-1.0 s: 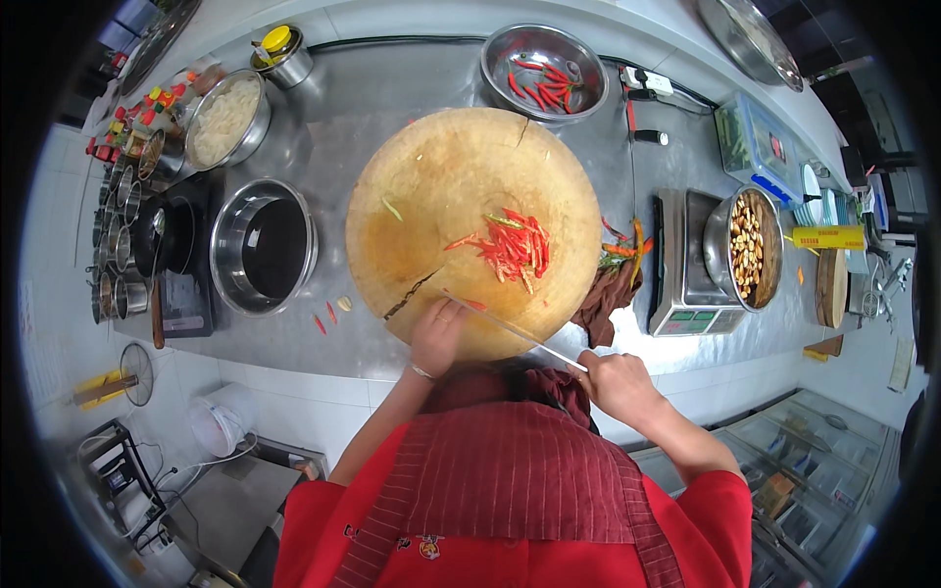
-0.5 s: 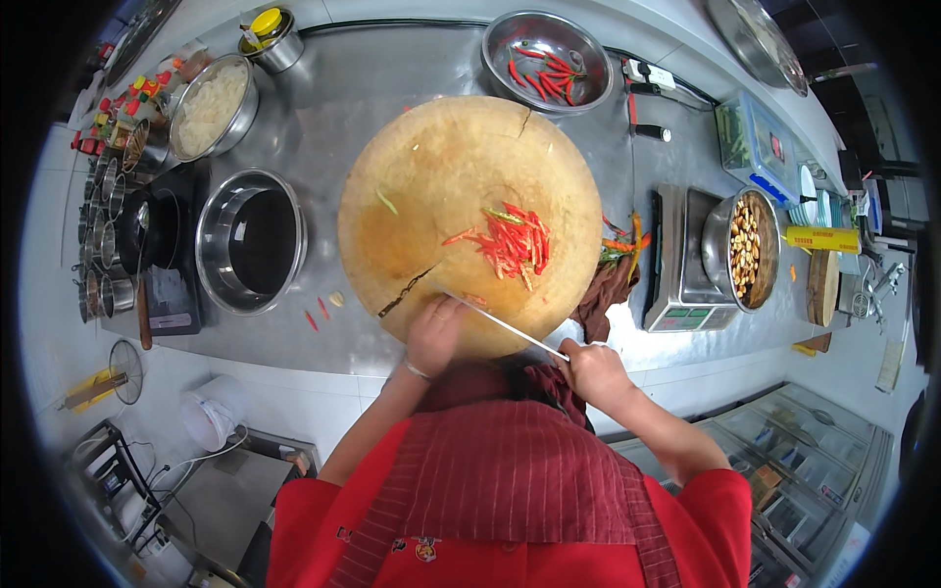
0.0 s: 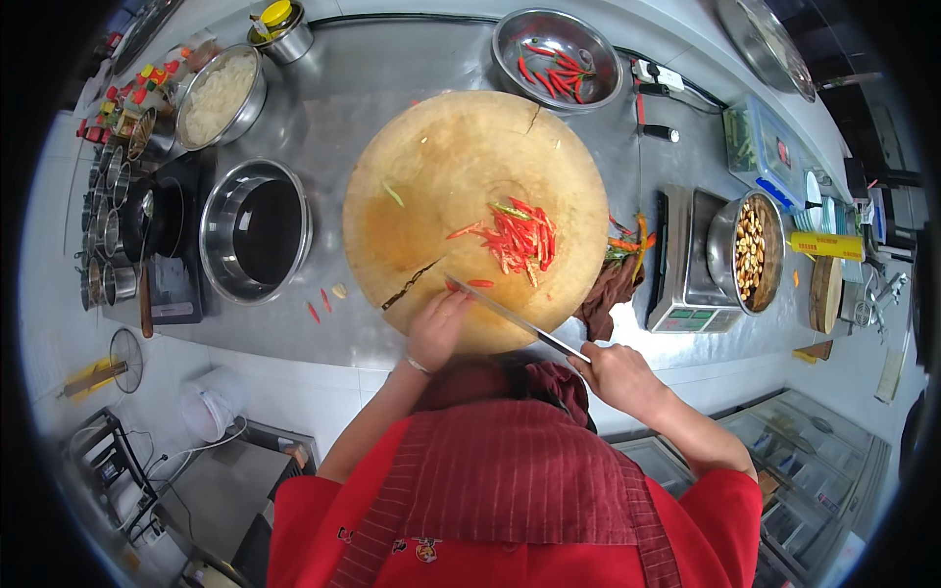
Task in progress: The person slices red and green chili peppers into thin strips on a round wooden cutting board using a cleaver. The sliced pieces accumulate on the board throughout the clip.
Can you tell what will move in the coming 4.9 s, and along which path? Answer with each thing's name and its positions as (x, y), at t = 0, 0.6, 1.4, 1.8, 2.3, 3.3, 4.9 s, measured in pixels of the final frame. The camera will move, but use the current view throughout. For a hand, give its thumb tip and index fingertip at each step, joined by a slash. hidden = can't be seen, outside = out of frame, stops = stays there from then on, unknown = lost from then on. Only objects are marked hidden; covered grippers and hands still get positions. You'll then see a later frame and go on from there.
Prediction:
steel cleaver with black handle: (512, 316) (512, 294) (499, 335) (489, 347) (499, 330) (486, 211) (486, 211)
long yellow-orange chili pepper: (641, 245) (641, 245) (641, 245) (641, 265) (590, 200) (451, 299) (450, 313)
left hand: (459, 312)/(465, 299) (443, 309)/(453, 294) (606, 251)/(604, 250) (626, 261)/(624, 260) (538, 185)/(538, 185) (461, 281)/(451, 273) (456, 320)/(449, 317)
right hand: (572, 361)/(590, 363) (557, 357)/(566, 361) (537, 362)/(538, 362) (527, 371)/(527, 366) (555, 355)/(556, 351) (561, 311)/(548, 296) (502, 323)/(508, 318)

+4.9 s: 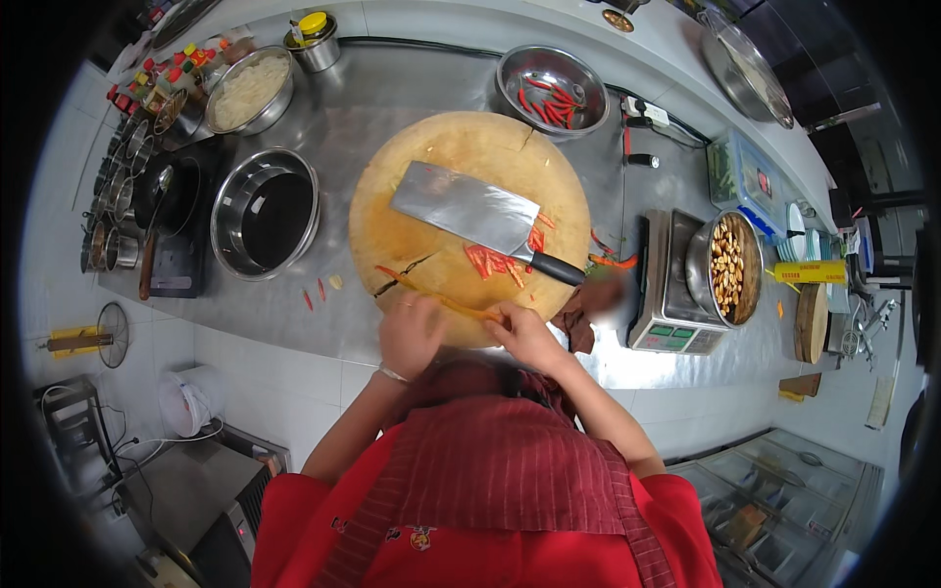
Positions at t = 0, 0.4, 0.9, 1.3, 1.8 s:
steel cleaver with black handle: (478, 215) (479, 210) (486, 315) (458, 301) (499, 251)
left hand: (444, 313)/(438, 310) (448, 315)/(452, 301) (453, 322)/(455, 306) (453, 320)/(458, 305) (470, 312)/(476, 302)
right hand: (487, 319)/(493, 317) (530, 269)/(524, 236) (543, 375)/(536, 348) (509, 355)/(513, 339) (538, 335)/(540, 315)

